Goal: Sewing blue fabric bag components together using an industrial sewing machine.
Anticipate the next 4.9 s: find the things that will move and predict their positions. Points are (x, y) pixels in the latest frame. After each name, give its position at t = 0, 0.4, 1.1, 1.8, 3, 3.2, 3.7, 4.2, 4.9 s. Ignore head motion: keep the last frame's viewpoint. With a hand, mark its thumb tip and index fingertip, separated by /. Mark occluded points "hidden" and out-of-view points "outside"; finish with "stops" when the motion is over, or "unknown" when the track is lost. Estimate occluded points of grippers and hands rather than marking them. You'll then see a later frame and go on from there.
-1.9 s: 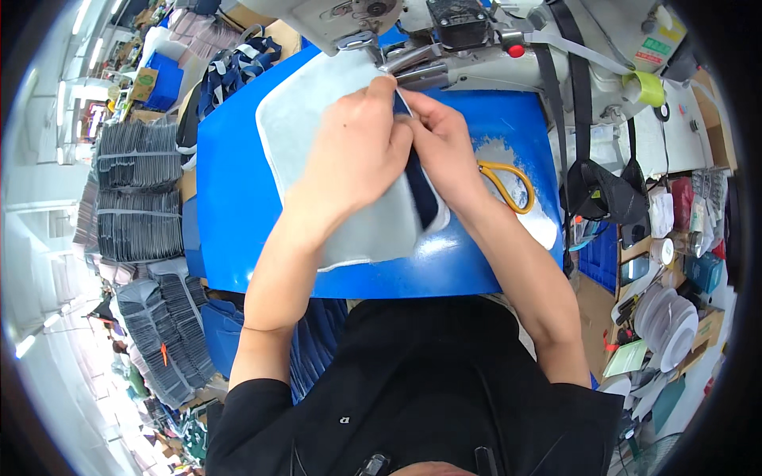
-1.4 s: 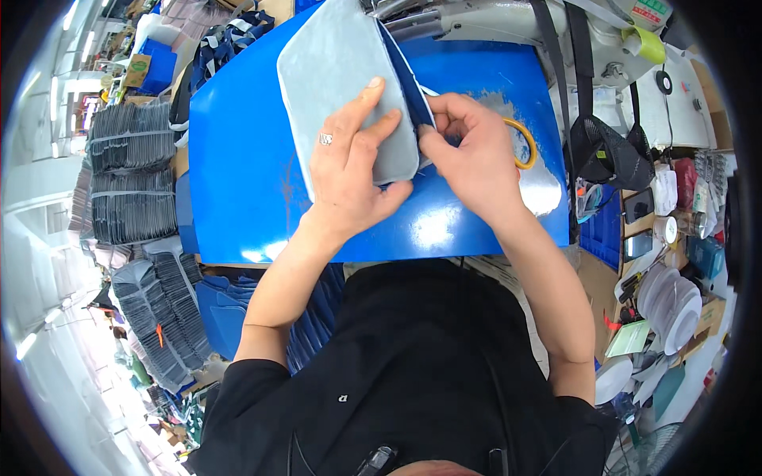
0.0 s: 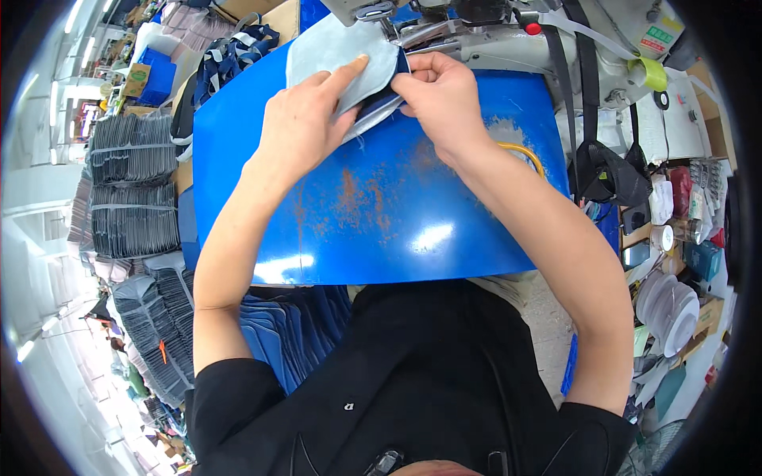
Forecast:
grey inside-out fabric pouch: (339, 65) (316, 62) (302, 81) (292, 105) (364, 140) (358, 140) (347, 129) (341, 131) (303, 97)
left hand: (350, 112)/(367, 60) (342, 97)/(387, 64) (348, 70)/(386, 47) (372, 77)/(389, 49) (277, 162)/(281, 155) (269, 171)/(280, 157) (245, 175)/(252, 153) (259, 207)/(285, 191) (259, 179)/(251, 159)
right hand: (386, 77)/(398, 70) (398, 85)/(399, 70) (387, 69)/(388, 63) (394, 76)/(399, 71) (417, 103)/(407, 86) (419, 84)/(404, 73) (494, 47)/(495, 53) (433, 138)/(434, 121) (419, 86)/(405, 83)

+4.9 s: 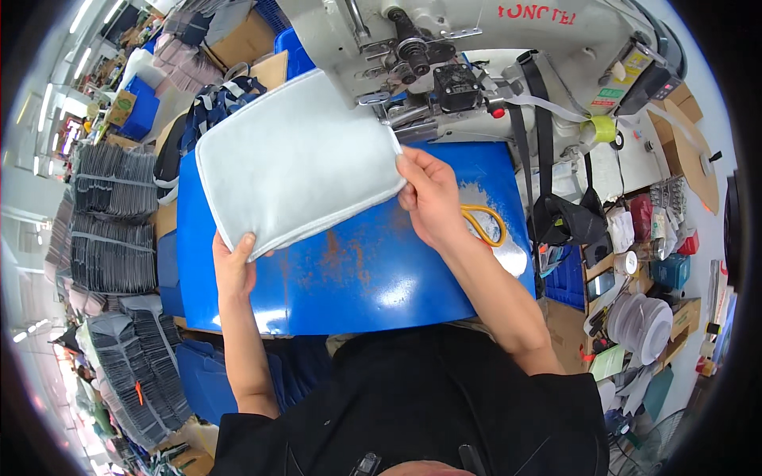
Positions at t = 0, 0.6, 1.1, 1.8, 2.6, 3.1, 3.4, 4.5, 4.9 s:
grey inside-out fabric pouch: (298, 161) (283, 137) (251, 180) (256, 178) (277, 225) (285, 226) (308, 226) (319, 213) (300, 240)
red and yellow handled scissors: (476, 219) (476, 219) (476, 219) (368, 202) (401, 243) stops
left hand: (252, 232)/(242, 212) (249, 206)/(240, 186) (238, 247)/(231, 233) (247, 252)/(232, 230) (187, 225)/(186, 204) (202, 192)/(213, 188) (203, 232)/(212, 224) (203, 209)/(215, 191) (240, 201)/(245, 187)

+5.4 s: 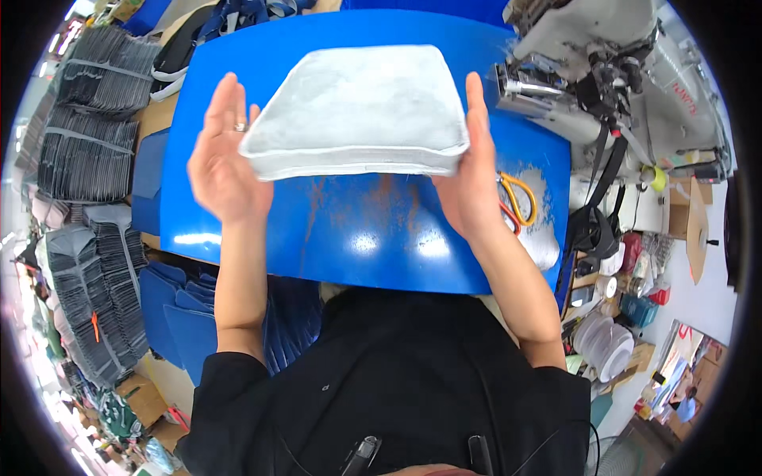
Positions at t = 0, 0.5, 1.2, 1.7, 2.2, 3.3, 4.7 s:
grey inside-out fabric pouch: (361, 113) (380, 147) (387, 180) (353, 163) outside hidden hidden
navy zipper strip loop: hidden hidden hidden hidden (247, 10) (155, 78) (467, 186)
left hand: (203, 128)/(224, 84) (258, 98)/(250, 38) (253, 89)/(284, 84) (281, 104)/(292, 100) (260, 33)/(257, 27) unknown
right hand: (460, 109)/(443, 89) (465, 153)/(492, 80) (452, 159)/(478, 76) (408, 182)/(414, 149) (414, 176)/(420, 133) outside (418, 282)/(425, 254)

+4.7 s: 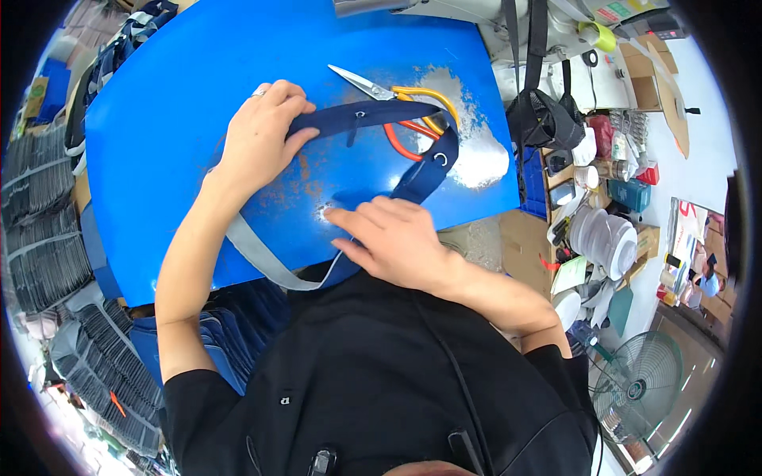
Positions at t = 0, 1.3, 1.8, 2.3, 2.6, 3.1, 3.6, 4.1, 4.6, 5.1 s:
navy zipper strip loop: (357, 117) (251, 166) (282, 219) (288, 175) (280, 168) (279, 155) (256, 171) (246, 172) (354, 139) (308, 127)
grey and navy fabric panel: hidden hidden hidden hidden hidden hidden hidden (68, 294) (272, 193) (285, 210)
left hand: (310, 127)/(307, 108) (150, 197)/(145, 189) (292, 145)/(298, 112) (234, 121)/(234, 123) (182, 158)/(184, 139) (136, 189)/(128, 180) (106, 232)/(93, 221) (36, 286)/(29, 273) (252, 114)/(250, 106) (278, 138)/(263, 129)
right hand: (344, 243)/(336, 210) (401, 130)/(408, 118) (329, 141)/(338, 127) (360, 141)/(348, 129) (392, 129)/(390, 117) (421, 118)/(422, 111) (380, 123)/(385, 113) (336, 144)/(331, 102) (340, 147)/(326, 128) (348, 161)/(325, 146)

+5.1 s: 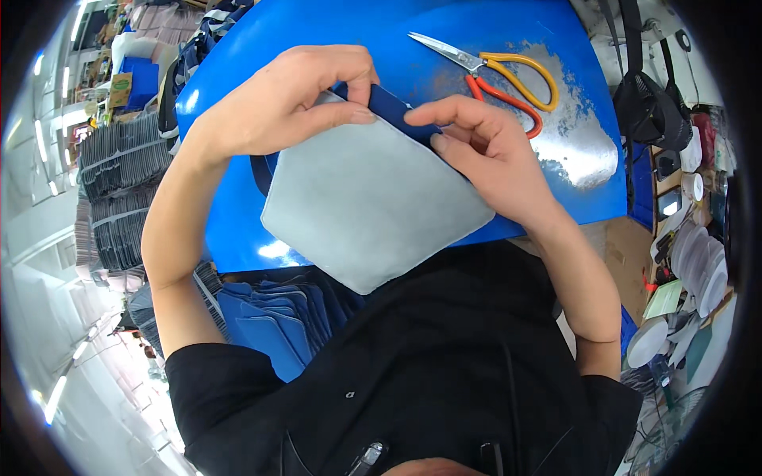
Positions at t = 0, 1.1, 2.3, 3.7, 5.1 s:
navy zipper strip loop: (393, 109) (383, 117) (383, 54) (436, 114) (422, 35)
grey and navy fabric panel: (369, 196) (361, 191) (343, 141) (351, 18) (289, 113)
left hand: (361, 121)/(345, 112) (351, 131)/(335, 115) (355, 46)/(327, 33) (375, 92)/(392, 24) (333, 14)/outside
right hand: (439, 147)/(413, 130) (421, 153)/(440, 155) (410, 89)/(399, 88) (456, 59)/(433, 29) (419, 21)/outside

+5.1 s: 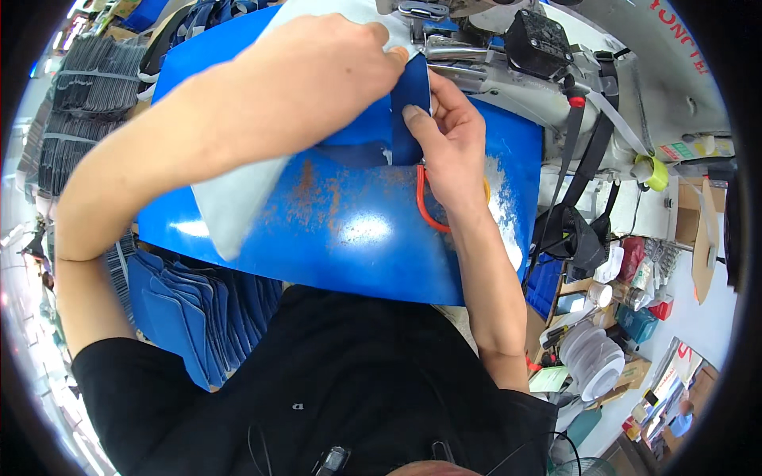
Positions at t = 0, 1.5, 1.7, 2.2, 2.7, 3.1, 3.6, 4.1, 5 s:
navy zipper strip loop: (402, 125) (391, 216) (391, 211) (396, 202) (396, 143) stops
grey and navy fabric panel: (268, 143) (368, 141) (363, 138) (358, 89) (369, 61) (344, 75) (335, 82) (376, 53) (361, 43)
left hand: (344, 77)/(403, 49) (342, 214)/(353, 190) (337, 213)/(350, 189) (350, 196)/(371, 181) (376, 111)/(401, 83) (363, 58)/(350, 60) (360, 53)/(348, 58) (376, 100)/(368, 90) (392, 95)/(394, 83)
right hand: (407, 110)/(405, 71) (402, 188)/(407, 153) (402, 186)/(405, 152) (406, 171)/(409, 137) (406, 117)/(406, 83) (402, 112)/(404, 90) (402, 98)/(407, 72) (401, 99)/(405, 68) (406, 90)/(405, 73)

